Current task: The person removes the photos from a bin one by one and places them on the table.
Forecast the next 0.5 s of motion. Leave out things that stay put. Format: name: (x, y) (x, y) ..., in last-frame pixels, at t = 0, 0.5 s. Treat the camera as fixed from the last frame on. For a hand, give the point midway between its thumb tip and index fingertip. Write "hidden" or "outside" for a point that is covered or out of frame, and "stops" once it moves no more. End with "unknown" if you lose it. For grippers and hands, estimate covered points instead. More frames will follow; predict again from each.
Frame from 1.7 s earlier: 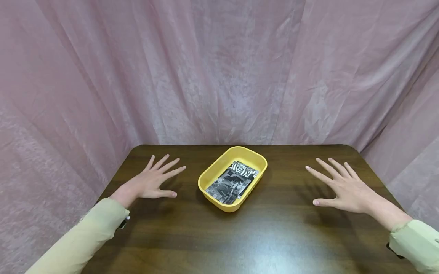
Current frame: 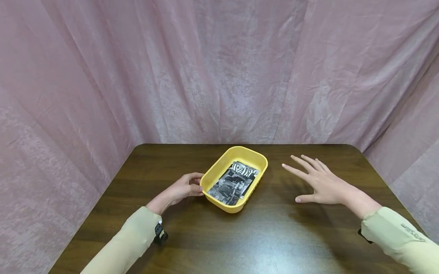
right hand: (286, 183) (276, 178)

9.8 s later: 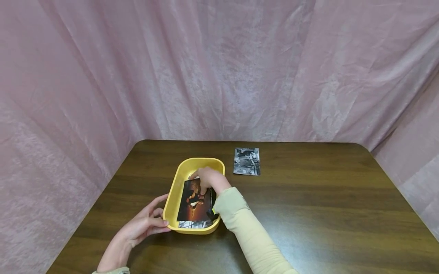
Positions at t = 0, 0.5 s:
right hand: (195, 185) (199, 173)

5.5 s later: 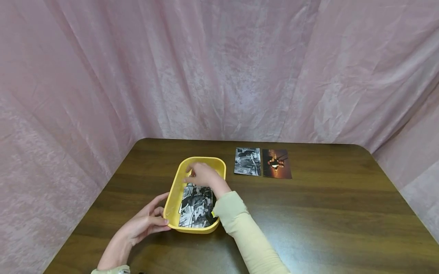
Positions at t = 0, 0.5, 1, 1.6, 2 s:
light black-and-white photo: (196, 206) (196, 205) (194, 196) stops
right hand: (183, 176) (194, 189) (195, 184) (194, 183) (198, 181)

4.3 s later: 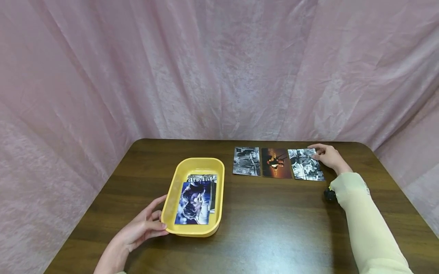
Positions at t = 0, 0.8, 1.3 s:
right hand: (307, 151) (309, 151) (289, 137)

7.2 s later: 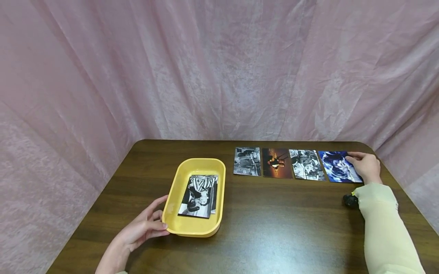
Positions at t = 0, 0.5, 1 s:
right hand: (344, 154) (344, 153) (308, 133)

